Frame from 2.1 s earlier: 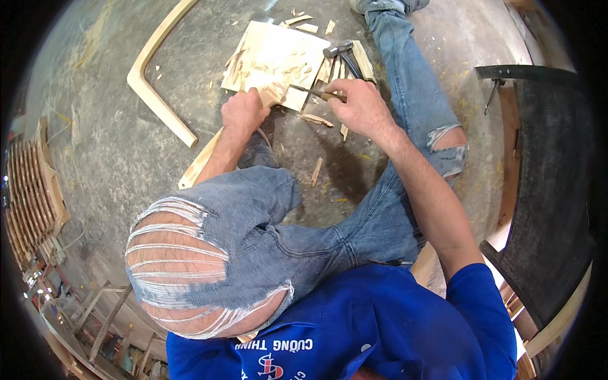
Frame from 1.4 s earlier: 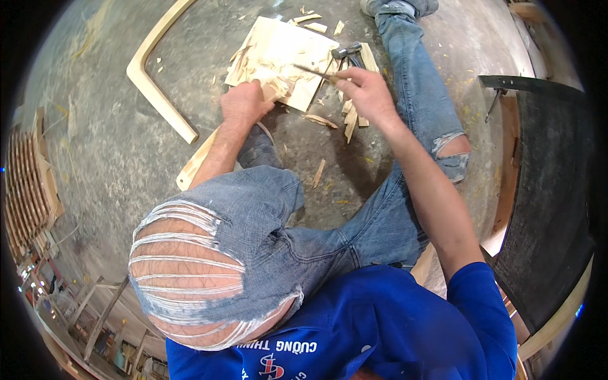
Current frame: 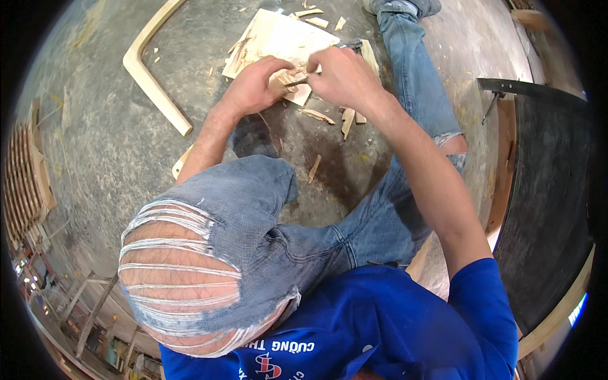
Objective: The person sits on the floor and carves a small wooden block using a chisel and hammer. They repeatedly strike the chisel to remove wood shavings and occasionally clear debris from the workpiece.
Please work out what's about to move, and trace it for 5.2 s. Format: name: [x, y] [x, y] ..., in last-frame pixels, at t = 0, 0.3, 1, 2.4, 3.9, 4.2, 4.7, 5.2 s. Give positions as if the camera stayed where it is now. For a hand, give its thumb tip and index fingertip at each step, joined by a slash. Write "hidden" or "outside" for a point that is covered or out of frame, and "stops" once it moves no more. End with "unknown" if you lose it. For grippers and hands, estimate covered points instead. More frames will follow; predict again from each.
wood chisel: [300, 80] [285, 52] [272, 55] [272, 43] [274, 39] [276, 43] [277, 44] [290, 49]
black-handled hammer: [352, 46] [352, 46] [363, 65] [382, 56] [372, 37] [369, 38] [368, 38] [376, 19]
left hand: [286, 91]/[282, 70] [296, 68]/[293, 59] [283, 62]/[281, 56] [283, 48]/[276, 42] [286, 49]/[282, 38] [285, 53]/[283, 42] [287, 56]/[285, 43] [297, 63]/[295, 52]
right hand: [318, 76]/[318, 68] [290, 57]/[310, 24] [346, 78]/[349, 81] [351, 76]/[352, 52] [364, 62]/[363, 37] [360, 63]/[360, 40] [360, 62]/[360, 40] [369, 66]/[364, 29]

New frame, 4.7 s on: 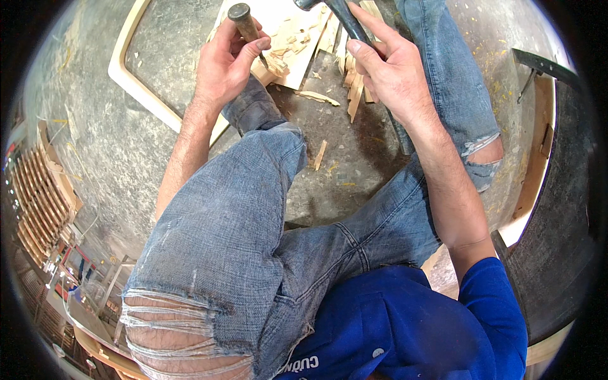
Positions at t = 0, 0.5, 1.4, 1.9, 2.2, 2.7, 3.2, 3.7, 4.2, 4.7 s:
wood chisel: [248, 30] [265, 34] [258, 45] [257, 52] [243, 50] [235, 78] [240, 60] [237, 58] hidden hidden
black-handled hammer: [346, 17] [310, 6] outside [275, 31] [358, 13] [334, 35] [343, 34] [346, 35] [240, 54] [291, 63]
left hand: [263, 42]/[258, 27] [277, 49]/[272, 35] [271, 60]/[267, 48] [271, 59]/[264, 52] [263, 40]/[250, 61] [184, 86]/[186, 108] [219, 34]/[209, 67] [250, 38]/[242, 62] [283, 56]/[277, 62] [278, 51]/[269, 64]
right hand: [353, 42]/[352, 9] [352, 63]/[333, 8] [341, 87]/[310, 28] [340, 82]/[304, 29] [366, 58]/[371, 5] [347, 74]/[341, 30] [350, 74]/[349, 29] [353, 73]/[351, 28] [350, 111]/[300, 63] [338, 107]/[312, 58]

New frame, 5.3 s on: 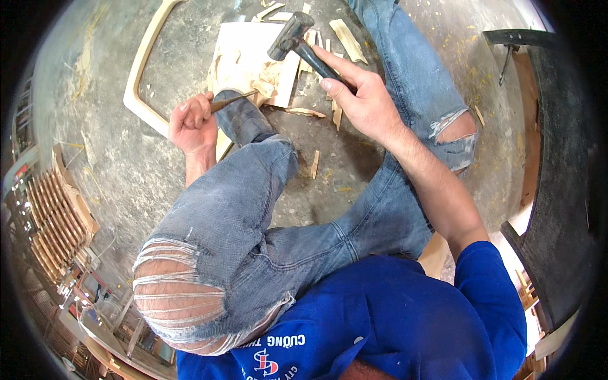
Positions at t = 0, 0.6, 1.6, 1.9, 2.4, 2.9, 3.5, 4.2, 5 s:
wood chisel: [226, 103] [230, 87] [234, 79] [236, 77] [238, 78] [241, 87] [245, 88] [237, 84] [249, 95]
black-handled hammer: [309, 55] [315, 57] [318, 57] [317, 58] [316, 60] [252, 76] [252, 78] [296, 46] [317, 58]
left hand: [183, 105]/[186, 127] [249, 74]/[245, 79] [247, 77]/[240, 72] [249, 76]/[242, 73] [251, 77]/[244, 74] [261, 83]/[252, 79] [262, 90]/[258, 83] [258, 82]/[251, 72] [240, 93]/[232, 95]
right hand: [323, 84]/[316, 50] [329, 85]/[321, 52] [331, 84]/[323, 52] [330, 86]/[323, 53] [331, 87]/[322, 55] [313, 106]/[276, 76] [312, 115]/[275, 82] [319, 88]/[307, 47] [334, 88]/[325, 56]

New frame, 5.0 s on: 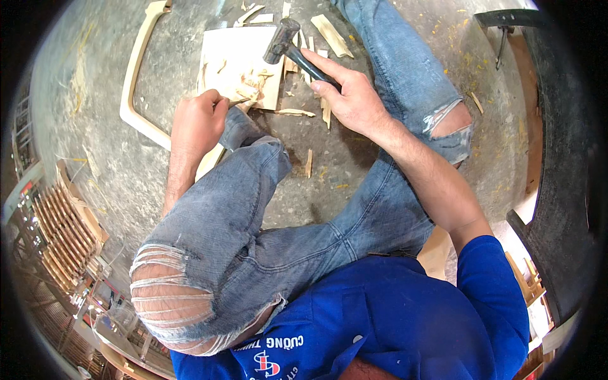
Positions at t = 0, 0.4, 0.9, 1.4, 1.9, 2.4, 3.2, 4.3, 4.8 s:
wood chisel: [236, 102] [228, 110] [209, 117] [208, 108] [214, 106] [218, 105] [229, 94] [200, 94] [226, 68]
black-handled hammer: [298, 58] [309, 51] [306, 50] [307, 55] [303, 58] [300, 62] [299, 60] [305, 62] [309, 66]
left hand: [225, 100]/[219, 103] [216, 109]/[213, 113] [190, 112]/[196, 121] [201, 110]/[196, 112] [208, 106]/[202, 107] [214, 109]/[208, 109] [225, 95]/[218, 93] [190, 97]/[186, 93] [249, 67]/[237, 58]
right hand: [318, 87]/[307, 55] [320, 76]/[312, 44] [317, 76]/[311, 42] [318, 82]/[311, 49] [316, 85]/[307, 51] [314, 89]/[305, 56] [313, 89]/[305, 54] [313, 91]/[310, 57] [313, 92]/[316, 65]

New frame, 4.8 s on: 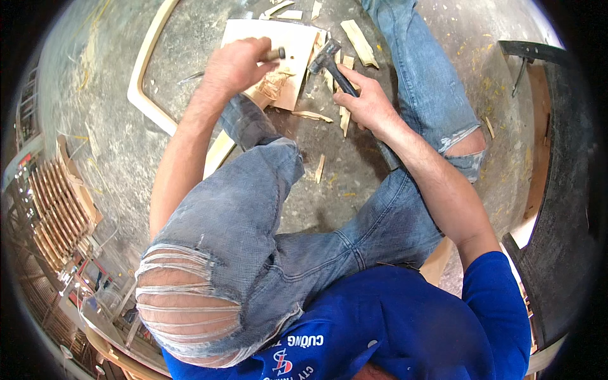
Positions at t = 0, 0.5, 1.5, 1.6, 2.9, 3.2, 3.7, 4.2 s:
wood chisel: [249, 61] [226, 37] [248, 59] [248, 59] [244, 62] [245, 62] [242, 74] [245, 87]
black-handled hammer: [334, 70] [334, 72] [333, 80] [333, 80] [331, 79] [330, 80] [330, 80] [246, 91]
left hand: [273, 63]/[262, 52] [236, 42]/[229, 34] [261, 56]/[254, 50] [261, 57]/[254, 50] [255, 61]/[250, 53] [257, 62]/[251, 53] [257, 76]/[250, 67] [266, 87]/[259, 73]
right hand: [336, 98]/[341, 70] [336, 98]/[340, 69] [334, 103]/[336, 71] [333, 102]/[336, 71] [331, 103]/[334, 73] [330, 104]/[335, 76] [333, 101]/[331, 73] [313, 122]/[266, 94]

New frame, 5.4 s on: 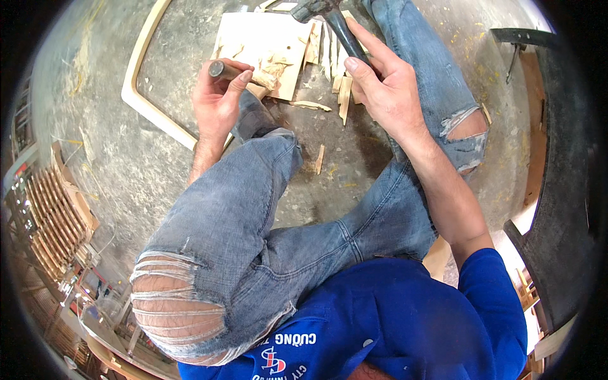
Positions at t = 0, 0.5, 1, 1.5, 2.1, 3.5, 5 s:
wood chisel: [231, 74] [237, 73] [252, 75] [249, 75] [246, 79] [239, 86] [234, 100]
black-handled hammer: [340, 28] [340, 35] [334, 36] [277, 19] [285, 25] [338, 47] [346, 43]
left hand: [247, 71]/[239, 64] [254, 72]/[246, 65] [268, 76]/[261, 69] [265, 77]/[258, 70] [269, 79]/[266, 77] [238, 87]/[237, 84] [220, 104]/[223, 104]
right hand: [347, 65]/[346, 30] [348, 68]/[345, 33] [348, 69]/[344, 28] [326, 99]/[289, 52] [332, 89]/[300, 24] [347, 76]/[345, 39] [352, 72]/[349, 42]

